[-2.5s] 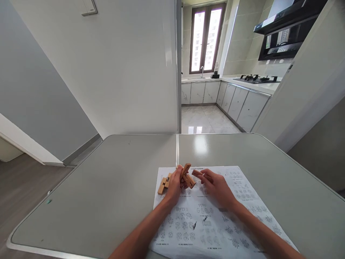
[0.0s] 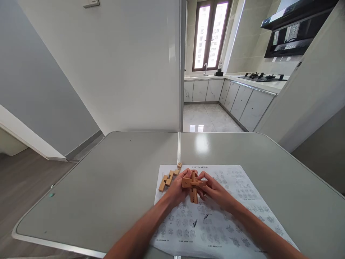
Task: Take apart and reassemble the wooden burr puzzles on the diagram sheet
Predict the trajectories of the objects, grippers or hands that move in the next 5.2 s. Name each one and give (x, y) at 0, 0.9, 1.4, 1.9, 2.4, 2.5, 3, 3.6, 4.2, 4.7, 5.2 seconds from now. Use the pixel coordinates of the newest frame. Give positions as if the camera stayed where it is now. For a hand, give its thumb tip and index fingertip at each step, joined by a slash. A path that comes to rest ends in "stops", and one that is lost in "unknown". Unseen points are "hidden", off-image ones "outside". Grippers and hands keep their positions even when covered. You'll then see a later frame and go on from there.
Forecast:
dark wooden burr puzzle: (193, 185) (205, 162) (229, 161) (231, 163) stops
light wooden burr puzzle: (169, 178) (169, 178) (169, 178) (172, 178) (181, 185) (180, 184) (180, 184) (173, 175) (181, 180) (188, 185) (190, 186)
light notched wooden piece: (178, 169) (178, 169) (178, 169) (178, 168) (186, 176) (186, 176) (188, 180) (192, 178) (192, 179) (190, 183) (190, 183)
left hand: (191, 170)/(195, 178) (180, 157)/(189, 157) (173, 155)/(176, 155) (174, 155)/(181, 160) (182, 177)/(182, 168) (178, 193)/(179, 170) (176, 204)/(178, 181) (176, 184)/(176, 170) (175, 171)/(180, 177) (181, 175)/(187, 179) (187, 174)/(188, 185)
right hand: (199, 181)/(199, 184) (209, 170)/(204, 173) (222, 161)/(224, 162) (223, 160)/(223, 163) (195, 187)/(190, 175) (194, 190)/(188, 174) (191, 191)/(185, 181) (193, 187)/(193, 171) (195, 188)/(194, 171) (193, 192)/(190, 173) (194, 191)/(191, 174)

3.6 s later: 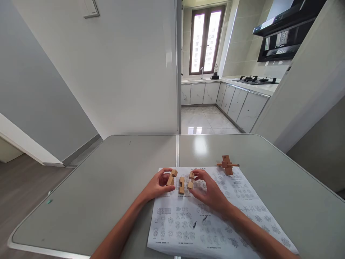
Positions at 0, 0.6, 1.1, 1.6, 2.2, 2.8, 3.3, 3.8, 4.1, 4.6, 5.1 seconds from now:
light wooden burr puzzle: (172, 178) (181, 182) (187, 187) (189, 188) (191, 189) (196, 185) (184, 178) (177, 174) (180, 175) (186, 183) (188, 184)
light notched wooden piece: (191, 180) (191, 181) (189, 185) (189, 185) (189, 187) (192, 183) (186, 188) (186, 187) (186, 184) hidden hidden
left hand: (175, 187)/(175, 173) (174, 173)/(179, 180) (181, 177)/(186, 181) (186, 177)/(187, 187) (188, 178)/(193, 180) (194, 183)/(198, 185) (183, 174)/(183, 173) (173, 168)/(178, 171) (177, 171)/(181, 169) (182, 177)/(185, 170) (196, 197)/(188, 171)
right hand: (192, 189)/(192, 174) (194, 190)/(192, 173) (192, 194)/(189, 175) (193, 194)/(190, 176) (191, 193)/(190, 178) (193, 189)/(191, 175) (190, 188)/(192, 169) (189, 196)/(185, 188) (189, 192)/(187, 190) (196, 182)/(188, 175) (197, 181)/(186, 179)

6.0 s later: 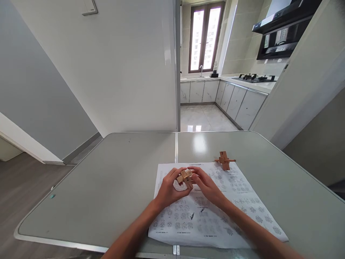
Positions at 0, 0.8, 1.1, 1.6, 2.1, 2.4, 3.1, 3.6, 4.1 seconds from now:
light wooden burr puzzle: (185, 178) (187, 182) (192, 168) (210, 162) stops
left hand: (190, 188)/(189, 170) (189, 193)/(190, 172) (187, 182)/(181, 161) (185, 181)/(186, 171) (186, 183)/(188, 181) (186, 182)/(188, 182) (187, 182)/(188, 182) (186, 183)/(188, 183) (178, 177)/(181, 175)
right hand: (194, 175)/(187, 171) (191, 176)/(195, 186) (198, 167)/(196, 175) (203, 162)/(202, 166) (190, 178)/(191, 184) stops

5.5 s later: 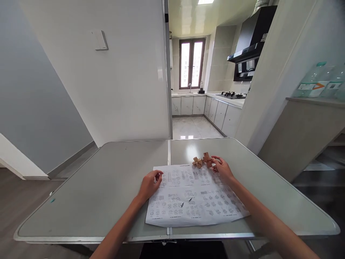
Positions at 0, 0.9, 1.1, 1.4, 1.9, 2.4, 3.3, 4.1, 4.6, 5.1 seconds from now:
dark wooden burr puzzle: (208, 160) (184, 210) (183, 215) (180, 211) (182, 210) (182, 211) (180, 209) (182, 210) (170, 204) (170, 201)
left hand: (160, 176)/(163, 176) (189, 231)/(182, 190) (192, 234)/(185, 195) (188, 226)/(182, 197) (187, 224)/(181, 192) (190, 227)/(185, 198) (188, 221)/(185, 204) (181, 211)/(180, 204) (172, 199)/(172, 203) (173, 196)/(170, 196)
right hand: (212, 159)/(212, 158) (195, 207)/(197, 209) (194, 210)/(195, 211) (191, 207)/(188, 204) (191, 207)/(188, 204) (190, 206)/(189, 204) (185, 209)/(187, 202) (188, 214)/(187, 202) (189, 207)/(189, 203) (185, 212)/(189, 197)

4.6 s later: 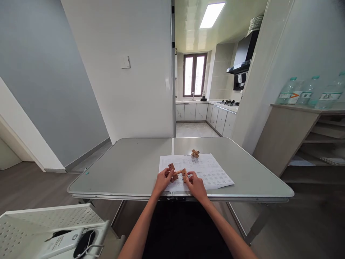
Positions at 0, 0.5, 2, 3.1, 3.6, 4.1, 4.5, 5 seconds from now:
dark wooden burr puzzle: (173, 173) (173, 170) (156, 165) (182, 175) (188, 175) (162, 159) (163, 162) (163, 162)
left hand: (175, 170)/(174, 175) (175, 167)/(173, 170) (158, 163)/(156, 164) (181, 173)/(177, 171) (192, 180)/(191, 172) (172, 165)/(170, 159) (168, 174)/(162, 165) (167, 174)/(162, 169)
right hand: (186, 177)/(187, 176) (183, 178)/(187, 170) (192, 181)/(193, 166) (186, 186)/(185, 170) (197, 173)/(195, 169) (196, 174)/(195, 172) (195, 178)/(193, 175) (197, 161)/(198, 157)

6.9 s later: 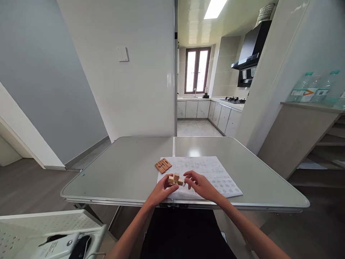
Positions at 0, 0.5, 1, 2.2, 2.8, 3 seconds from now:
light wooden burr puzzle: (176, 181) (177, 178) (177, 177) (184, 181) (185, 176) (186, 176)
left hand: (178, 185)/(177, 177) (180, 184)/(181, 177) (180, 182)/(180, 175) (187, 190)/(185, 171) (191, 186)/(181, 164) (192, 186)/(185, 168)
right hand: (185, 179)/(184, 179) (183, 182)/(183, 185) (183, 181)/(184, 185) (186, 187)/(184, 196) (185, 184)/(181, 178) (187, 185)/(183, 180)

